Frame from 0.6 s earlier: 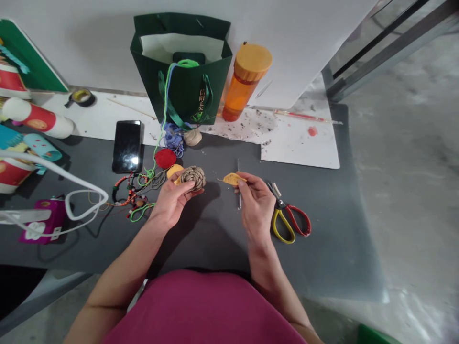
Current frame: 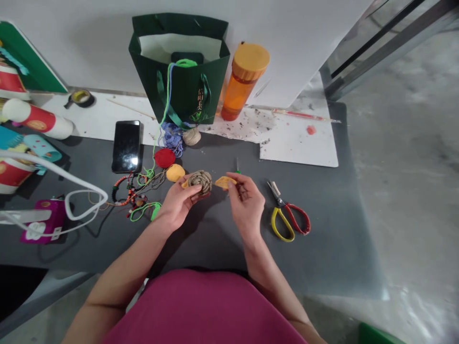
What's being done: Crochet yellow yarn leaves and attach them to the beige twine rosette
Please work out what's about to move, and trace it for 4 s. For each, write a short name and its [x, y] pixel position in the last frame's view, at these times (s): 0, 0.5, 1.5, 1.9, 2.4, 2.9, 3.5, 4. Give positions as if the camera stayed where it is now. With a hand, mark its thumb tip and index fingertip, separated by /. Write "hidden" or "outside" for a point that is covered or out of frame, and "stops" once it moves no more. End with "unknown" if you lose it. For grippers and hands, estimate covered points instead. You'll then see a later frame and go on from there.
yellow crocheted leaf: [224, 183] [237, 179] [233, 182] [230, 184] [232, 183] [227, 185] [227, 185] [222, 188]
left hand: [205, 186]/[199, 177] [198, 182]/[190, 173] [200, 184]/[192, 173] [200, 184]/[194, 174] [202, 185]/[191, 174] [202, 185]/[191, 173] [203, 185]/[197, 175] [206, 189]/[202, 179]
right hand: [230, 182]/[226, 176] [241, 177]/[239, 173] [232, 180]/[231, 174] [229, 180]/[227, 177] [229, 179]/[227, 177] [223, 181]/[222, 179] [222, 182]/[225, 177] [213, 186]/[219, 181]

